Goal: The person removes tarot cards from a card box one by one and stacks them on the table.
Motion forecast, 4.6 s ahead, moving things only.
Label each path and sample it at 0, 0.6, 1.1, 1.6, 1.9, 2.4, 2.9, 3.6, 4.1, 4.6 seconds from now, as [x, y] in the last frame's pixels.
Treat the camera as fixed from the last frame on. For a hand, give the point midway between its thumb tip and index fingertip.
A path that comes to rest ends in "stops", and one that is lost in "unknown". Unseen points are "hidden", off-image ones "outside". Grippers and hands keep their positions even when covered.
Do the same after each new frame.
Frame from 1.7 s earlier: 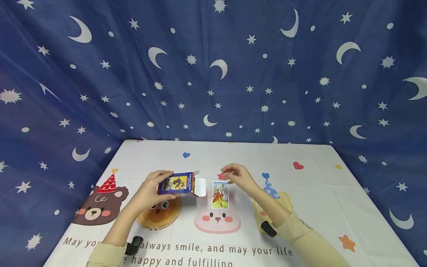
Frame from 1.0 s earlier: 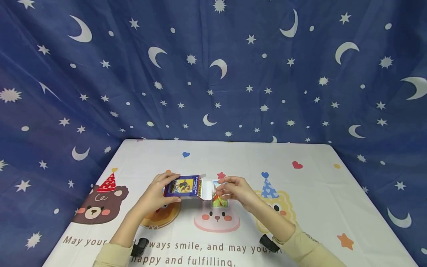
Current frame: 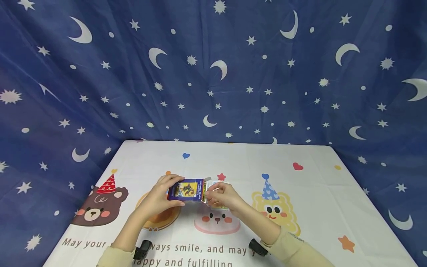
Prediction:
blue tarot card box: [186, 190] [186, 190] [181, 187] [180, 186] [178, 185] [177, 187] [175, 186] [173, 187] stops
yellow tarot card with red figure: hidden hidden [205, 188] [205, 187] [210, 184] [218, 184] [226, 194] [224, 193] stops
left hand: [184, 191] [184, 191] [179, 188] [178, 187] [176, 187] [174, 187] [172, 187] [170, 188] stops
right hand: [206, 193] [206, 197] [213, 193] [211, 198] [216, 194] [229, 189] [234, 188] [230, 184] stops

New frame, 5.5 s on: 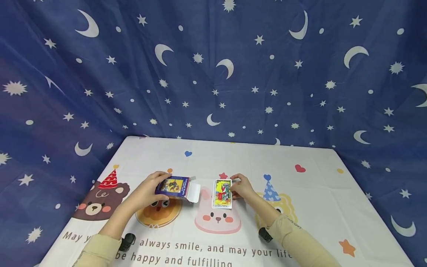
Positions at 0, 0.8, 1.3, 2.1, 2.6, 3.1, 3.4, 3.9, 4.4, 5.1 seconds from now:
right hand: [230, 184] [229, 186] [228, 186] [228, 185] [213, 187] [206, 191] [209, 192] [214, 187] [234, 184] [233, 190]

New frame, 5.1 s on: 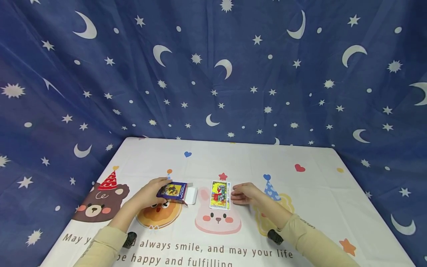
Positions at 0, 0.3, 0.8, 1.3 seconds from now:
right hand: [232, 190] [231, 187] [219, 189] [220, 193]

